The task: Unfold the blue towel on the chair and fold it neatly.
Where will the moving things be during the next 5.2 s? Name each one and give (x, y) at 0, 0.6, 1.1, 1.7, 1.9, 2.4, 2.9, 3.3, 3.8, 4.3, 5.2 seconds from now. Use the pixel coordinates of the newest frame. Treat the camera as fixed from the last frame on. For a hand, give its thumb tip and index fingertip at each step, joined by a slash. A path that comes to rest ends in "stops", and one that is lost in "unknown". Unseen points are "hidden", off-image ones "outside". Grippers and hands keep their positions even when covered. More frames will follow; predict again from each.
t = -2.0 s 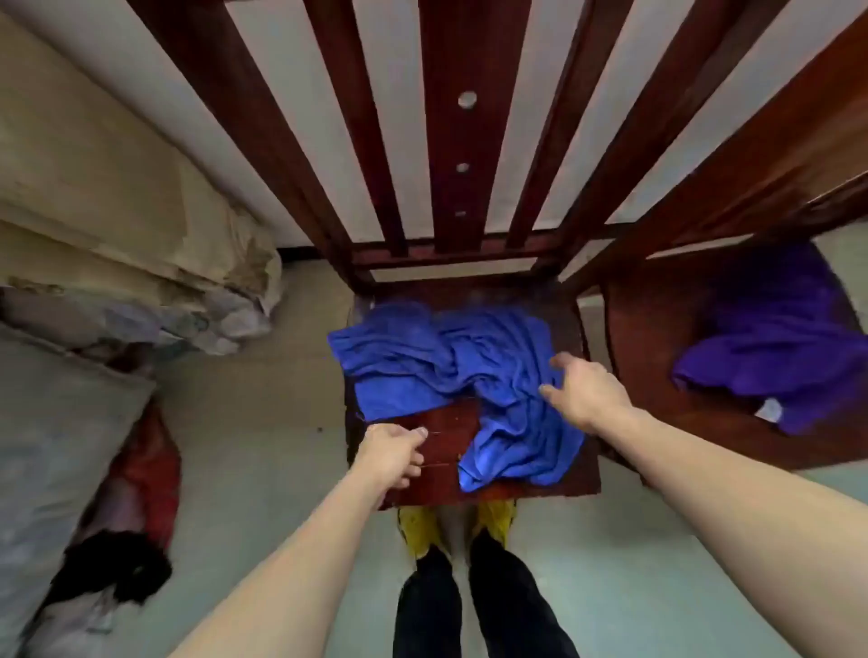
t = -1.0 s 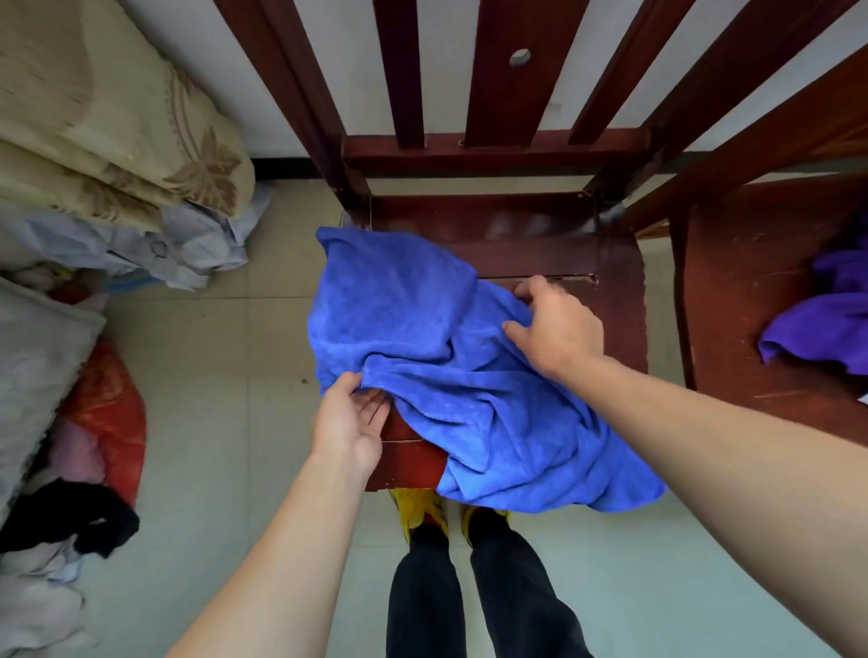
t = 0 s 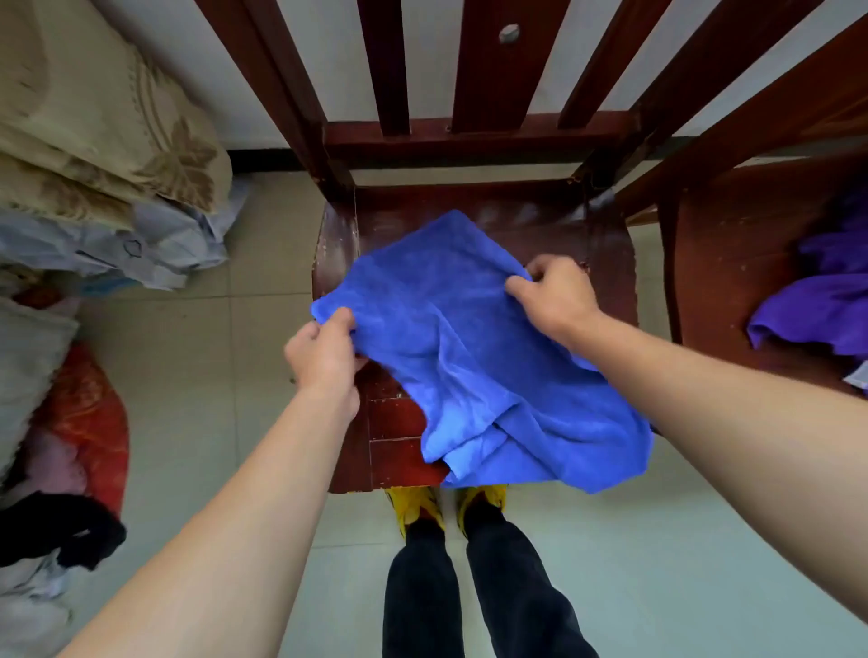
blue towel: (477, 360) (501, 336) (496, 338) (491, 353) (490, 357) (485, 350) (492, 357) (485, 353) (499, 401) (502, 607) outside
left hand: (354, 322)/(344, 324) (369, 261)/(332, 260) (373, 311)/(339, 315) (362, 445)/(339, 431) (347, 352)/(321, 337) (376, 465)/(368, 482) (340, 314)/(331, 321) (389, 469)/(356, 504) (384, 497)/(377, 532) outside outside
right hand: (511, 282)/(520, 290) (586, 251)/(617, 231) (599, 292)/(625, 301) (635, 420)/(655, 413) (618, 329)/(647, 311) (601, 473)/(625, 489) (619, 302)/(632, 312) (599, 460)/(621, 479) (646, 471)/(649, 500) outside outside

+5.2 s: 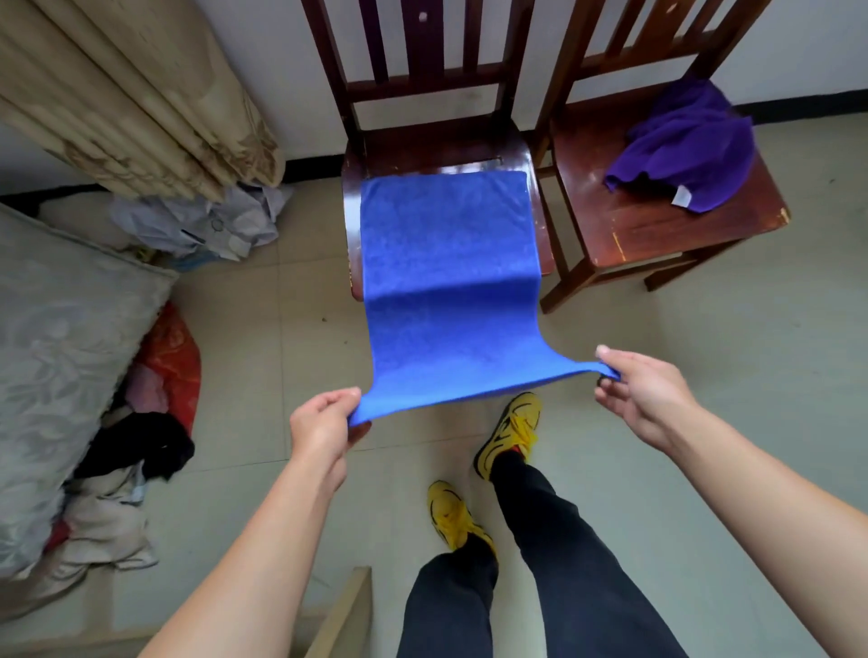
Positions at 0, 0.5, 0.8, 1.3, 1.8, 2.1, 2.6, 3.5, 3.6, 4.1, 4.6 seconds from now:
blue towel: (454, 296) (452, 222) (453, 217) (449, 237) (447, 238) (447, 247) (447, 233) (450, 235) (449, 234) (451, 195) (454, 198)
left hand: (357, 397)/(355, 398) (368, 247)/(359, 231) (358, 175)/(354, 188) (367, 171)/(361, 182) (379, 185)/(358, 194) (382, 247)/(365, 251) (386, 185)/(381, 176) (381, 286)/(373, 287) (383, 291)/(376, 295) (366, 222)/(366, 230) (366, 230)/(359, 233)
right hand: (594, 353)/(596, 356) (565, 223)/(566, 216) (549, 167)/(554, 182) (521, 165)/(531, 172) (513, 180)/(532, 187) (528, 242)/(542, 245) (501, 172)/(509, 177) (536, 276)/(542, 271) (528, 275)/(538, 271) (554, 208)/(553, 209) (561, 193)/(571, 196)

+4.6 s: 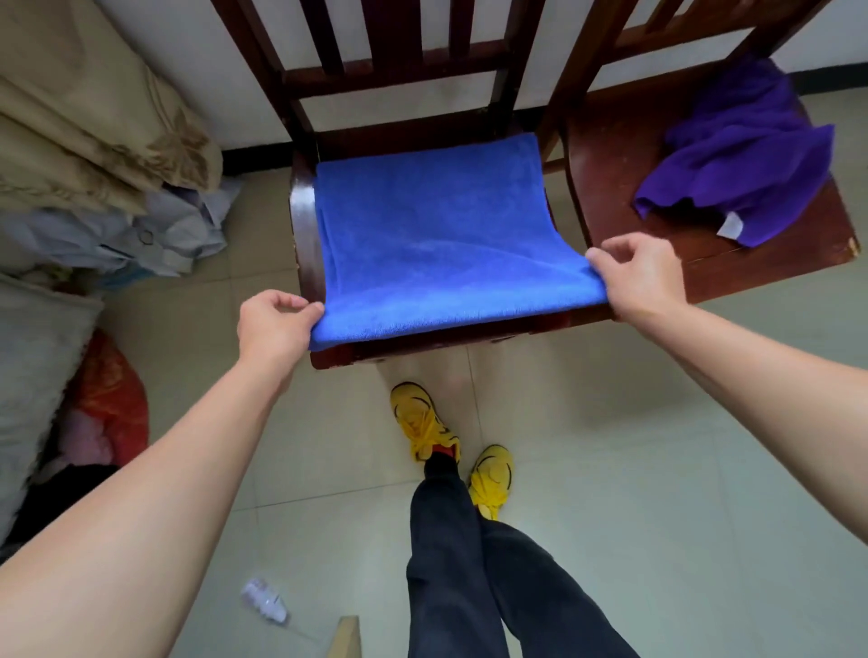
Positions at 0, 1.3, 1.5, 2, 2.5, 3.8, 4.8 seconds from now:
left hand: (320, 300)/(311, 307) (305, 205)/(303, 194) (298, 193)/(296, 180) (350, 190)/(343, 176) (346, 309)/(346, 308) (360, 225)/(368, 212) (400, 228)/(399, 216)
right hand: (588, 247)/(599, 246) (552, 154)/(548, 151) (548, 141)/(546, 135) (519, 150)/(520, 143) (550, 262)/(548, 265) (453, 218)/(451, 184) (466, 185)/(464, 179)

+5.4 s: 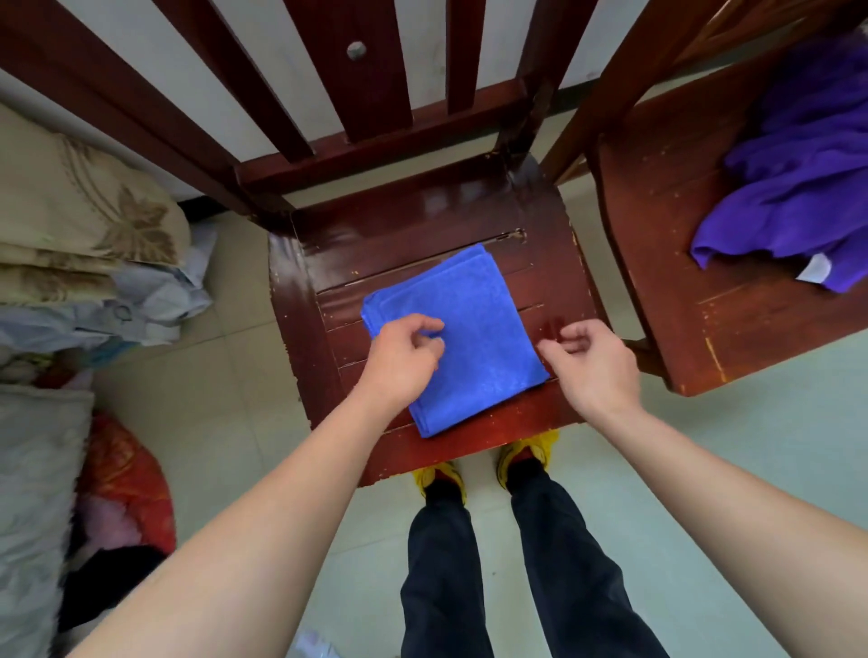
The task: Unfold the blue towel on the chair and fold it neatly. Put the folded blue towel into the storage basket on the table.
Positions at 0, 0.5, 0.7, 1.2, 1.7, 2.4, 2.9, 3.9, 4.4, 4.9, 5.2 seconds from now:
blue towel: (458, 339) (476, 334) (466, 349) (454, 360) (458, 360) outside outside hidden hidden hidden hidden
left hand: (432, 345)/(441, 330) (446, 226)/(434, 268) (443, 290)/(436, 278) (403, 361)/(423, 335) (412, 334)/(446, 283) (566, 612)/(597, 569) outside unknown
right hand: (540, 340)/(559, 333) (541, 352)/(540, 330) (541, 387)/(528, 361) (504, 416)/(492, 396) (481, 387)/(486, 367) outside/(732, 654) outside unknown

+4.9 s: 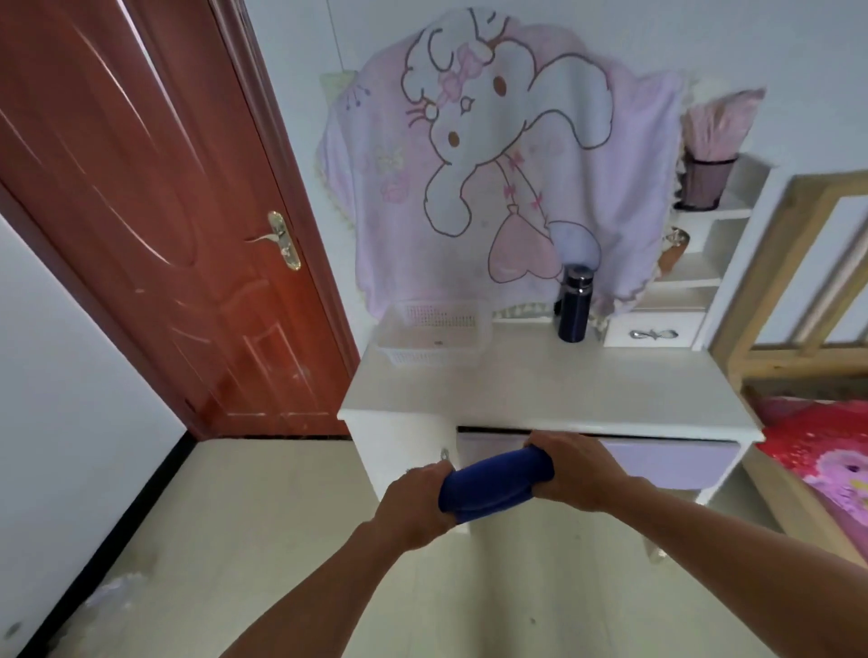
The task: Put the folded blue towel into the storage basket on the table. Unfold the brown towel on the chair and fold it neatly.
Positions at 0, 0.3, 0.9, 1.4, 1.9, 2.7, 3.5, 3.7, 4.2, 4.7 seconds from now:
blue towel: (495, 483) (470, 384) (427, 308) (411, 327) (404, 327) (407, 328) (407, 328) (407, 328) hidden hidden
left hand: (461, 513)/(457, 487) (443, 411)/(438, 395) (417, 320)/(414, 321) (402, 328)/(400, 325) (419, 338)/(414, 349) (376, 339)/(373, 331) (357, 357)/(359, 354) (347, 382)/(346, 382) outside unknown
right hand: (531, 487)/(525, 457) (498, 386)/(496, 365) (436, 288)/(442, 299) (412, 318)/(423, 325) (419, 323)/(409, 316) (418, 353)/(401, 342) (408, 324)/(392, 322) (389, 323)/(389, 328) (224, 598)/(226, 602) outside

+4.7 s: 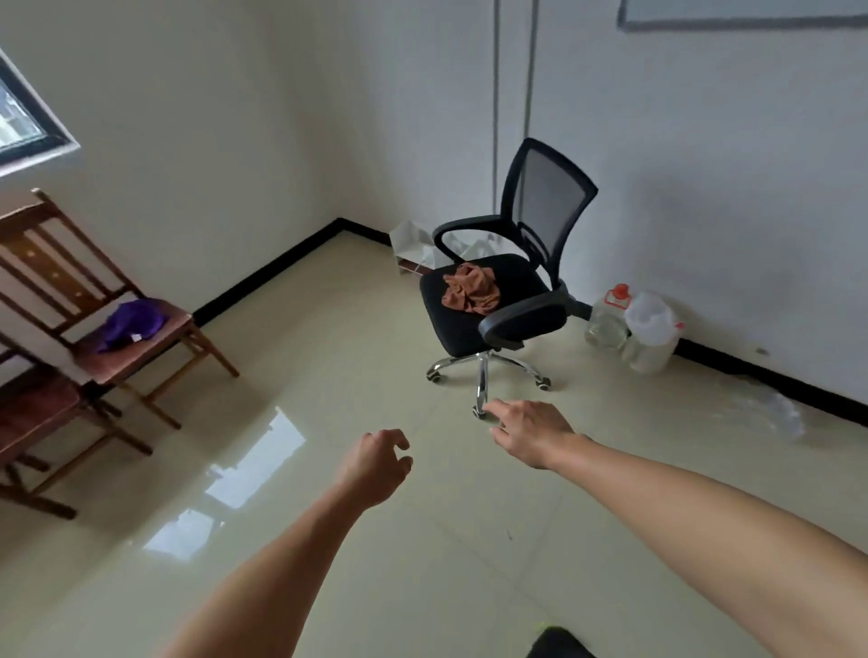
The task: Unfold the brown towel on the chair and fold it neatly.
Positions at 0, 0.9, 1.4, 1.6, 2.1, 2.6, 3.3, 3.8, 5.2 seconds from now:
brown towel: (469, 288) (469, 288) (469, 288) (469, 288) (469, 288) (469, 288) (471, 296) (483, 308) (479, 299)
left hand: (408, 458)/(407, 448) (350, 269)/(352, 269) (390, 231)/(393, 235) (410, 235)/(412, 239) (441, 256)/(445, 260) (452, 271)/(449, 269) (455, 279)/(456, 281) (465, 300)/(478, 300) (479, 267)/(472, 271)
right hand: (493, 422)/(485, 404) (415, 267)/(419, 262) (444, 259)/(455, 261) (461, 266)/(472, 270) (478, 265)/(485, 266) (481, 296)/(484, 301) (497, 291)/(503, 295) (500, 309)/(496, 320) (479, 318)/(477, 320)

